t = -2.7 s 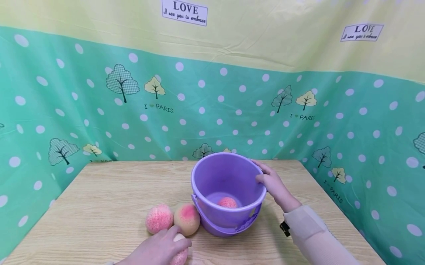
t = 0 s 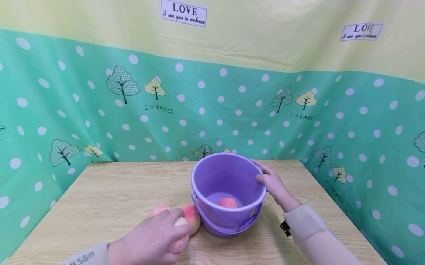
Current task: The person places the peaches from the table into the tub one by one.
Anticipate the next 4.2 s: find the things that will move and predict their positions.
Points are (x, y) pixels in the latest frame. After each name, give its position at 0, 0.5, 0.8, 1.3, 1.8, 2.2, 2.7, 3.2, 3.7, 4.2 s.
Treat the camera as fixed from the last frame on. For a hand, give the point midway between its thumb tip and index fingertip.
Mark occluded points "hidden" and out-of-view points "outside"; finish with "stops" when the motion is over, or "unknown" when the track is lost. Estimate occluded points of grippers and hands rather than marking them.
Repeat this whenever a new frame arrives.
pink speckled peach: (175, 236) (177, 233) (179, 231) (181, 228) (183, 224) (185, 221) (187, 218) (189, 213) (190, 207) (192, 201)
left hand: (183, 240) (185, 235) (181, 240) (184, 240) (188, 234) (191, 231) (194, 226) (198, 221) (199, 215) (201, 210)

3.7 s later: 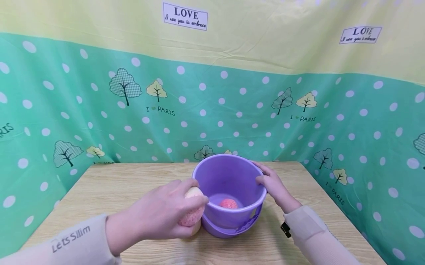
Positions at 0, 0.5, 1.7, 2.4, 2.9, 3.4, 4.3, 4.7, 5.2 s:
pink speckled peach: (191, 207) (193, 201) (203, 189) (207, 183) (212, 179) (215, 176) (220, 175) (224, 175) (225, 175)
left hand: (200, 215) (201, 210) (210, 197) (213, 189) (219, 185) (223, 181) (228, 180) (232, 181) (234, 180)

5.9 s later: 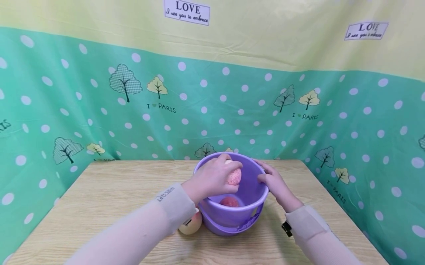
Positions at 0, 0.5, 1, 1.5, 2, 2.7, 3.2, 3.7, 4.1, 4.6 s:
pink speckled peach: (230, 173) (231, 174) (231, 174) (231, 187) (224, 194) stops
left hand: (238, 178) (238, 178) (239, 178) (240, 179) (238, 178) (238, 176) (236, 176) (235, 179) (229, 180) (222, 181)

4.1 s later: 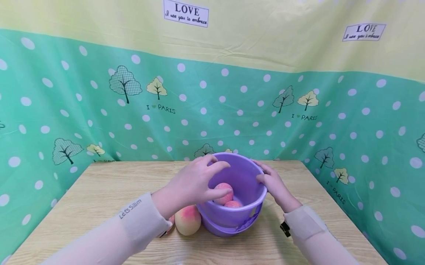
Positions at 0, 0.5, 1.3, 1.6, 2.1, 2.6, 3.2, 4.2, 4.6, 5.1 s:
left hand: (227, 180) (220, 181) (212, 183) (211, 184) (205, 186) (196, 184) (190, 187) (183, 197) (179, 200) (175, 202)

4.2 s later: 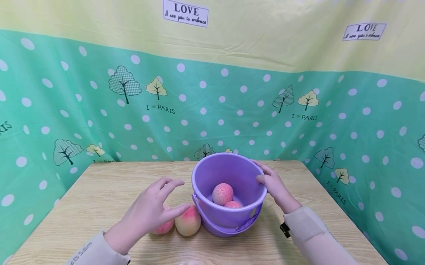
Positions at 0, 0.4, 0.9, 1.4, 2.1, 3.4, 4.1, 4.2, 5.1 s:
left hand: (183, 198) (178, 201) (175, 203) (173, 204) (172, 207) (170, 212) (169, 215) stops

